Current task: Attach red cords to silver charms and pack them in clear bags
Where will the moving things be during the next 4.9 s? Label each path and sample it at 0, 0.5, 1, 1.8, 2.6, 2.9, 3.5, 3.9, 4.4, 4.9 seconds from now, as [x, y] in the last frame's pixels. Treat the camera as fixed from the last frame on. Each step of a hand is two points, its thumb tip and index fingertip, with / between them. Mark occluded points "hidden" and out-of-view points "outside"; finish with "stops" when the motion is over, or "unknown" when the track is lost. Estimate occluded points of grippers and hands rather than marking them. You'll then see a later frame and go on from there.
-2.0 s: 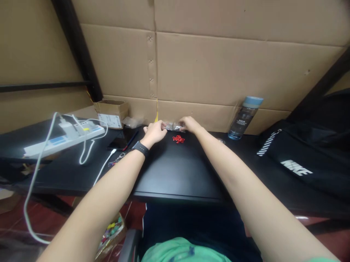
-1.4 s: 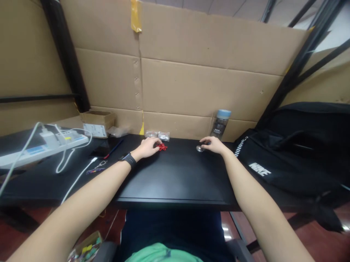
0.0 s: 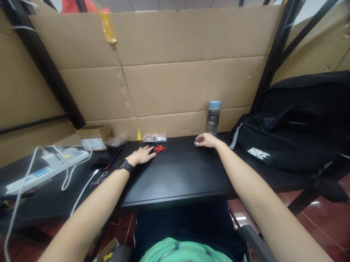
round silver charm: [196, 143] [196, 143] [197, 144] [197, 144] [184, 147] stops
left hand: [157, 154]/[154, 148] [156, 154]/[154, 148] [156, 154]/[154, 148] [155, 154]/[154, 148] [149, 152]/[147, 143] [128, 142]/[121, 137] [111, 146]/[116, 141] [115, 146]/[117, 139] [116, 144]/[117, 138] [114, 142]/[111, 133]
right hand: [197, 145]/[195, 142] [197, 146]/[196, 140] [202, 146]/[196, 142] [199, 146]/[197, 140] [188, 151]/[183, 147] stops

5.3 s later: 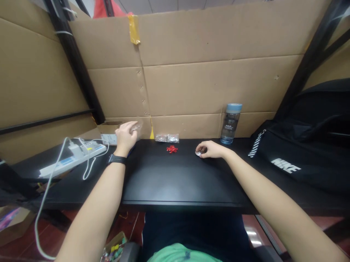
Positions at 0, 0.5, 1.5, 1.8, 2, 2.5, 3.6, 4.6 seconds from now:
round silver charm: [199, 154] [197, 153] [194, 155] [194, 155] [194, 155] [192, 153] [189, 148] [188, 150]
small empty clear bag: [138, 127] [143, 134] [153, 146] stops
left hand: [135, 131]/[138, 124] [163, 149]/[165, 148] [176, 151]/[177, 152] [175, 151]/[177, 153] [177, 152]/[180, 153] [178, 153]/[177, 155] [155, 155]/[160, 154] [163, 155]/[162, 156]
right hand: [201, 157]/[197, 153] [199, 157]/[195, 153] [197, 159]/[192, 155] [197, 159]/[192, 155] [197, 159]/[191, 154] [196, 158]/[188, 150] [191, 154]/[187, 146] [191, 156]/[186, 148]

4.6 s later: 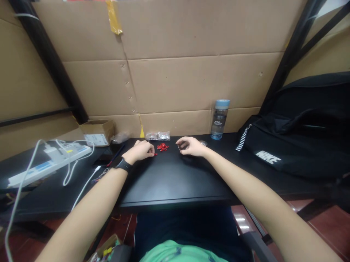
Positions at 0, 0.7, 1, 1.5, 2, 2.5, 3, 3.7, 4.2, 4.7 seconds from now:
round silver charm: [179, 147] [172, 142] stops
red cord loop: [155, 154] [166, 141] [168, 142] [167, 142] [168, 142] [168, 143] [166, 142] [169, 143] stops
left hand: [153, 154]/[153, 155] [167, 140]/[168, 140] [169, 142]/[170, 143] [171, 142]/[170, 144] [171, 142]/[171, 143] [170, 143]/[171, 144] [169, 143]/[170, 143] [170, 146]/[171, 136] [173, 151]/[173, 139] [172, 150]/[173, 139]
right hand: [182, 153]/[177, 145] [172, 148]/[172, 138] [173, 148]/[172, 137] [173, 149]/[173, 137] [173, 149]/[172, 138] [172, 151]/[171, 138] [172, 150]/[172, 137] [174, 147]/[175, 135] stops

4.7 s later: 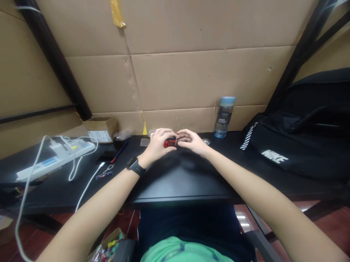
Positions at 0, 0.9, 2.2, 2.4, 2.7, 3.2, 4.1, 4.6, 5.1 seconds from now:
round silver charm: [177, 140] [179, 143] [180, 149] [187, 146] [191, 148] stops
red cord loop: [173, 142] [175, 143] [183, 147] [188, 144] [192, 146] stops
left hand: [176, 148]/[177, 137] [177, 150]/[179, 139] [178, 155]/[180, 143] [176, 154]/[179, 143] [175, 152]/[177, 143] [173, 149]/[174, 143] [168, 144]/[171, 142] [161, 143]/[167, 144] [166, 149]/[165, 150]
right hand: [178, 145]/[178, 135] [178, 144]/[179, 145] [185, 147]/[185, 147] [188, 145]/[191, 145] [197, 136]/[197, 136] [206, 145]/[203, 141] [207, 145]/[206, 138] [205, 143]/[205, 135] [206, 145]/[203, 139]

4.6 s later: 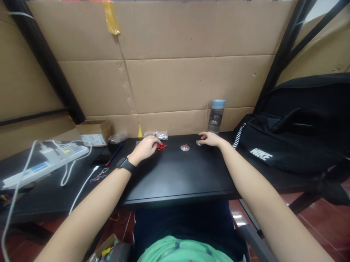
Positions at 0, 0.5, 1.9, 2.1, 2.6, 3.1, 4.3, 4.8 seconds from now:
round silver charm: [199, 143] [199, 142] [185, 140] [181, 140] [176, 141] [173, 143] stops
left hand: [156, 144]/[162, 145] [161, 150]/[161, 152] [163, 142]/[165, 144] [167, 141]/[169, 142] [167, 141]/[170, 141] [168, 144]/[169, 144] [168, 143]/[170, 141] [171, 144]/[171, 145]
right hand: [199, 144]/[199, 136] [200, 146]/[197, 140] [186, 144]/[184, 136] [183, 144]/[180, 135] [178, 146]/[176, 137] [175, 148]/[172, 139] stops

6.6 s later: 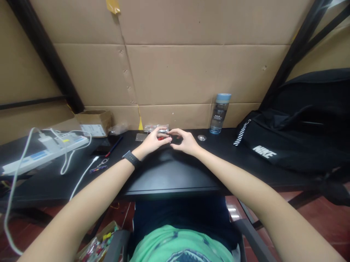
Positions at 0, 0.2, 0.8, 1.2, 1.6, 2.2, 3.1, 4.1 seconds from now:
round silver charm: hidden hidden hidden hidden hidden hidden [185, 143] [175, 137]
round silver charm: [169, 137] [169, 137] [171, 139] [172, 141] [171, 141] [176, 151] [174, 154] [171, 136]
red cord loop: hidden hidden hidden hidden hidden hidden [187, 141] [177, 135]
red cord loop: [166, 137] [166, 137] [168, 139] [169, 140] [175, 141] [178, 146] [173, 150] [169, 136]
left hand: [171, 140]/[168, 130] [171, 141]/[169, 131] [173, 147]/[171, 135] [174, 148]/[173, 136] [173, 148]/[172, 138] [174, 155]/[181, 152] [176, 153]/[175, 148] [168, 135]/[168, 136]
right hand: [172, 145]/[169, 134] [172, 146]/[168, 136] [173, 142]/[171, 140] [174, 142]/[173, 143] [178, 140]/[178, 140] [178, 147]/[179, 147] [189, 142]/[185, 142] [178, 135]/[177, 136]

